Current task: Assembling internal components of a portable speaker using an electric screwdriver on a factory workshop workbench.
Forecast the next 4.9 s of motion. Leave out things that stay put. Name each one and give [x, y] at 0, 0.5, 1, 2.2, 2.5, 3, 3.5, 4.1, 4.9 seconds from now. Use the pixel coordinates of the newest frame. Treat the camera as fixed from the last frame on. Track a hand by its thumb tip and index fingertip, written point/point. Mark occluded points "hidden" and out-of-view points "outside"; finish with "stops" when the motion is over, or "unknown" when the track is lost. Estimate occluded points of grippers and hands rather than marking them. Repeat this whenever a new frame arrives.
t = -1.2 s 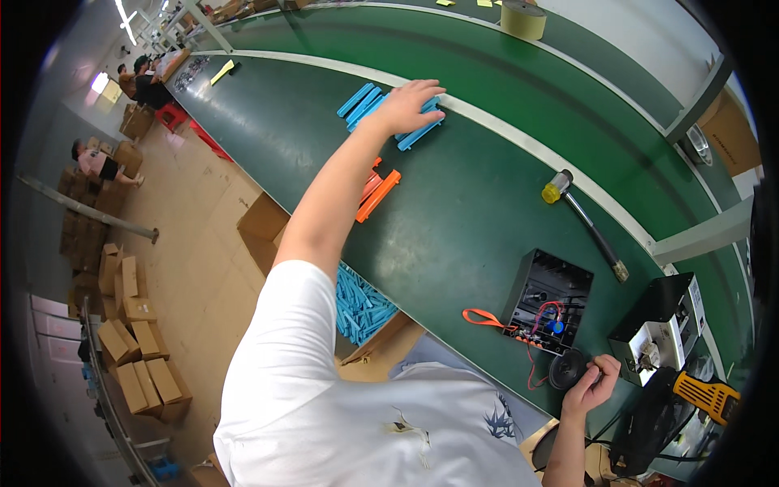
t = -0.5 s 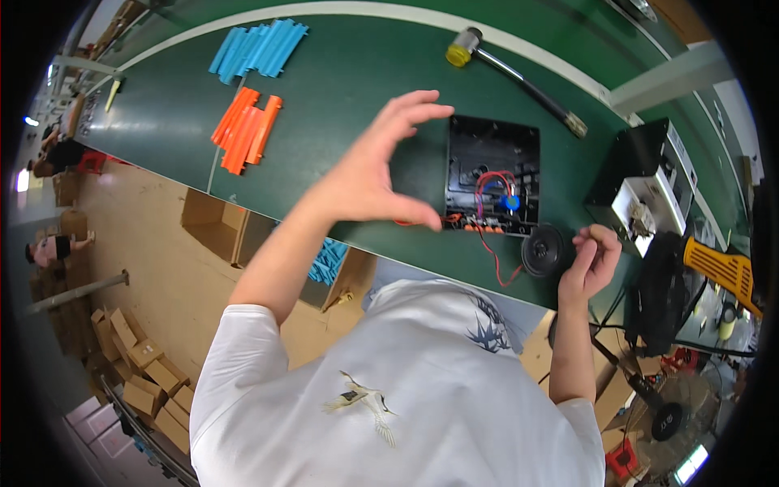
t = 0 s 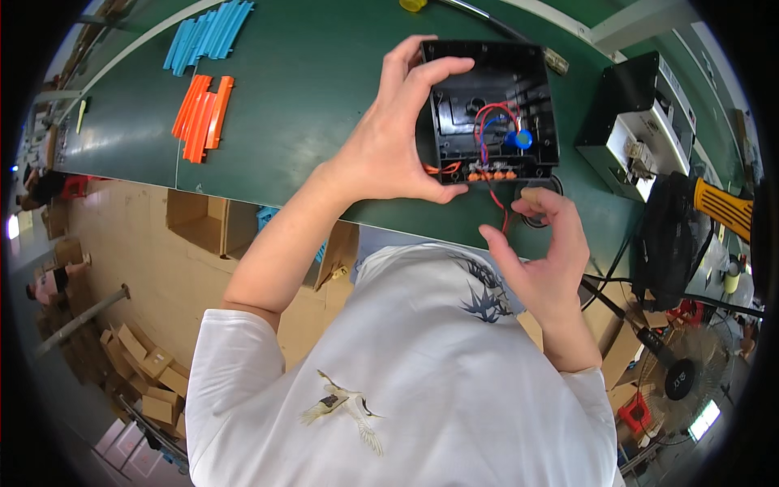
black speaker housing with wiring: [489, 112] [484, 108] [501, 136] [504, 137] [504, 137] [506, 137] [508, 135] stops
round black speaker driver: [539, 201] [550, 206] [571, 211] [571, 211] [571, 211] [571, 211] hidden hidden hidden
left hand: [454, 178]/[474, 65] [459, 174]/[472, 62] [478, 173]/[504, 91] [479, 195]/[498, 83] unknown
right hand: [484, 238]/[528, 198] [532, 230]/[569, 171] [510, 250]/[559, 196] [507, 231]/[513, 220] [507, 223]/[515, 214] [516, 212]/[521, 197] [524, 209]/[527, 193] [527, 199]/[527, 187] [518, 191]/[519, 182]

